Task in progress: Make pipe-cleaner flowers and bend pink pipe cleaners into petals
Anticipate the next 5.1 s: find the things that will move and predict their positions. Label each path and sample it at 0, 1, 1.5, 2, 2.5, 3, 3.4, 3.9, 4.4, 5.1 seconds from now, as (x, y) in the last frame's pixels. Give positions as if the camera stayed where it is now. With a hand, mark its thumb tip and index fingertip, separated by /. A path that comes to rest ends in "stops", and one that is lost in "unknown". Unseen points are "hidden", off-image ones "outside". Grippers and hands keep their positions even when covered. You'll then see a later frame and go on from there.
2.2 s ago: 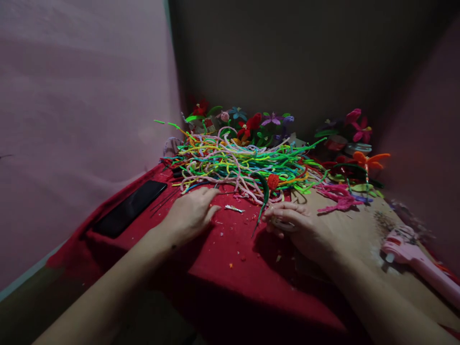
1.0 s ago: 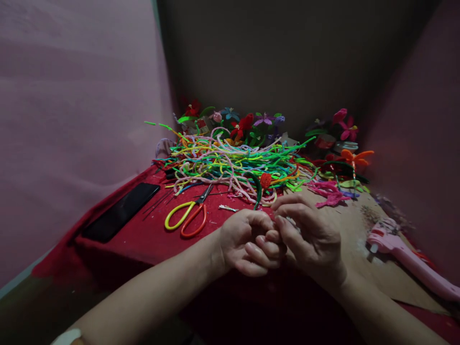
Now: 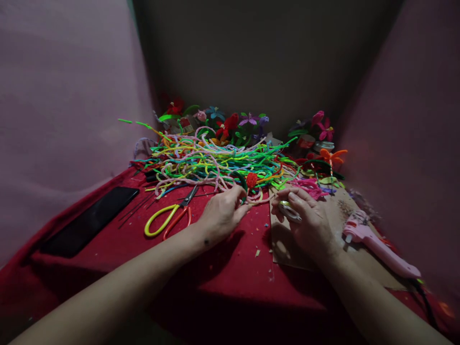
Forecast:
red pipe-cleaner tulip with green leaf: (249, 182) (249, 182) (249, 182) (249, 182) (250, 181) (266, 155) (260, 154) (256, 162) (253, 165) (250, 172)
left hand: (252, 207)/(250, 202) (281, 211)/(282, 212) (276, 217)/(277, 225) (282, 227)/(280, 235) (250, 206)/(240, 209) (272, 196)/(260, 199) (265, 192)/(255, 198) (258, 183)/(258, 179) (263, 189)/(258, 191) (256, 193)/(274, 185)
right hand: (290, 196)/(283, 197) (292, 200)/(286, 194) (289, 204)/(285, 195) (296, 200)/(289, 198) (275, 215)/(274, 217) (255, 213)/(253, 223) (256, 207)/(248, 214) (252, 207)/(248, 221) (251, 209)/(242, 215) (256, 200)/(250, 218)

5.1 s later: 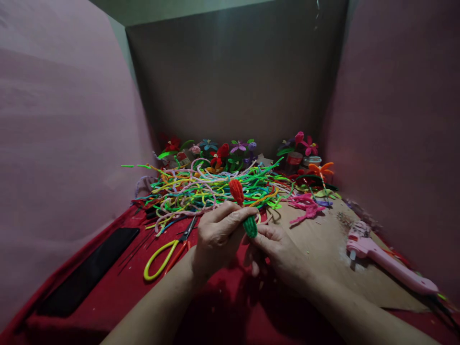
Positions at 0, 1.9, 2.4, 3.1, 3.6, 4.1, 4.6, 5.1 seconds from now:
red pipe-cleaner tulip with green leaf: (240, 201) (228, 175) (227, 183) (240, 176) (263, 180) (258, 169) (254, 170) (254, 166)
red open-petal pipe-cleaner flower: hidden hidden hidden (275, 163) (284, 173) (259, 181) (268, 182) (271, 180)
left hand: (248, 222)/(262, 212) (251, 212)/(253, 208) (252, 215)/(254, 212) (251, 209)/(257, 211) (253, 213)/(254, 216) (253, 211)/(251, 215) (255, 216)/(250, 220) (262, 217)/(261, 226)
right hand: (249, 229)/(247, 247) (305, 181)/(310, 180) unknown

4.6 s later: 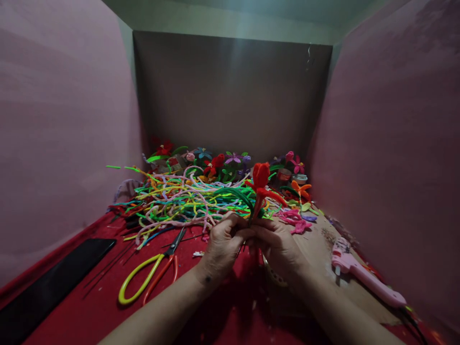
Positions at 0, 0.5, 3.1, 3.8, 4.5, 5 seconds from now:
red pipe-cleaner tulip with green leaf: (259, 185) (258, 182) (240, 170) (258, 165) (276, 169) (271, 163)
red open-petal pipe-cleaner flower: (267, 196) (270, 195) (252, 181) hidden hidden hidden
orange pipe-cleaner flower: (300, 190) (300, 190) hidden (260, 192) (255, 198) (260, 198)
left hand: (253, 229)/(248, 234) (261, 231)/(258, 240) (245, 220)/(246, 234) (249, 222)/(247, 241) (255, 231)/(261, 234) (255, 229)/(254, 239)

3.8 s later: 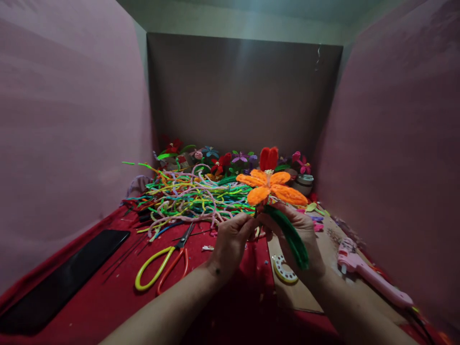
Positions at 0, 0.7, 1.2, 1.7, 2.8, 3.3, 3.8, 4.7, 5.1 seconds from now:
red pipe-cleaner tulip with green leaf: (268, 163) (285, 167) (281, 162) (266, 162) (277, 170) (285, 178) (287, 175) stops
red open-petal pipe-cleaner flower: hidden hidden hidden (252, 178) (259, 180) (264, 182) (268, 182) stops
orange pipe-cleaner flower: (270, 189) (265, 194) (270, 194) hidden (302, 192) (308, 203) (309, 200) (312, 201) (309, 196)
left hand: (258, 218)/(256, 235) (264, 226)/(270, 229) (264, 224)/(263, 234) (262, 223)/(265, 231) (265, 225)/(264, 230) (266, 229)/(267, 237) (272, 228)/(273, 235) (272, 230)/(278, 240) (273, 233)/(279, 237)
right hand: (262, 218)/(263, 211) (266, 218)/(262, 213) (269, 220)/(269, 228) unknown

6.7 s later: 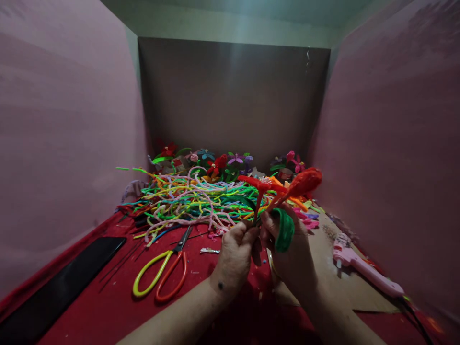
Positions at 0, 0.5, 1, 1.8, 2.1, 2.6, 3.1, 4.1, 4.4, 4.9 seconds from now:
red pipe-cleaner tulip with green leaf: (295, 190) (298, 189) (294, 185) (265, 169) (235, 170) (240, 177) (236, 167) (254, 177) (254, 182) (255, 183)
red open-petal pipe-cleaner flower: (259, 188) (261, 185) (263, 186) (243, 179) (222, 179) (229, 188) (226, 181) (242, 188) (244, 194) (246, 196)
orange pipe-cleaner flower: (287, 196) (289, 189) (293, 197) (274, 183) (255, 178) (257, 186) (258, 179) (271, 191) (270, 195) (270, 196)
small tape roll: (274, 266) (274, 266) (274, 266) (286, 264) (277, 245) (264, 238) (271, 241) (278, 248) (281, 245) (278, 250)
left hand: (261, 226)/(260, 240) (263, 225)/(259, 241) (263, 227)/(261, 239) (254, 220)/(255, 235) (249, 214)/(249, 221) (245, 218)/(247, 224) (248, 214)/(249, 221) (254, 221)/(256, 230) (256, 225)/(256, 233) (256, 225)/(256, 234)
right hand: (265, 213)/(270, 214) (266, 213)/(273, 214) (267, 220)/(269, 214) (287, 268)/(276, 241) (280, 254)/(275, 222) (270, 250)/(264, 222) (273, 250)/(271, 224) (285, 252)/(269, 238) (280, 255)/(271, 236) (272, 252)/(271, 257)

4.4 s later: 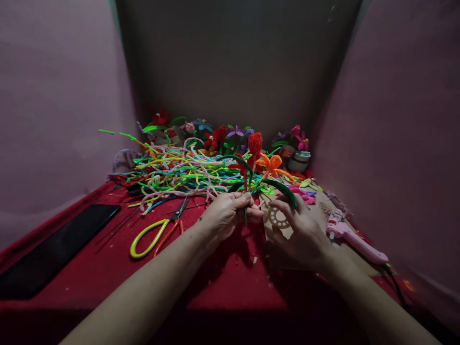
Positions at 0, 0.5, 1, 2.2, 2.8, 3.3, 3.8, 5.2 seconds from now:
red pipe-cleaner tulip with green leaf: (254, 151) (256, 153) (267, 155) (286, 163) (294, 159) (293, 158) (308, 154) (327, 170)
red open-petal pipe-cleaner flower: (242, 165) (244, 167) (251, 166) (266, 170) (280, 169) (280, 167) (291, 169) hidden
orange pipe-cleaner flower: (271, 166) (271, 167) (281, 173) (297, 185) (307, 184) (306, 184) (323, 193) (327, 191)
small tape roll: (279, 215) (275, 220) (281, 227) (276, 227) (275, 225) hidden hidden hidden
left hand: (254, 197)/(253, 204) (254, 197)/(253, 204) (262, 202)/(263, 213) (273, 210)/(272, 223) (272, 206)/(265, 220) (267, 205)/(259, 220) (271, 210)/(264, 226) (278, 231)/(268, 240)
right hand: (276, 225)/(268, 207) (268, 222)/(267, 227) (273, 210)/(276, 216) (268, 210)/(265, 225) (268, 207)/(269, 215) (265, 209)/(262, 214) (269, 220)/(265, 210) (272, 225)/(272, 220)

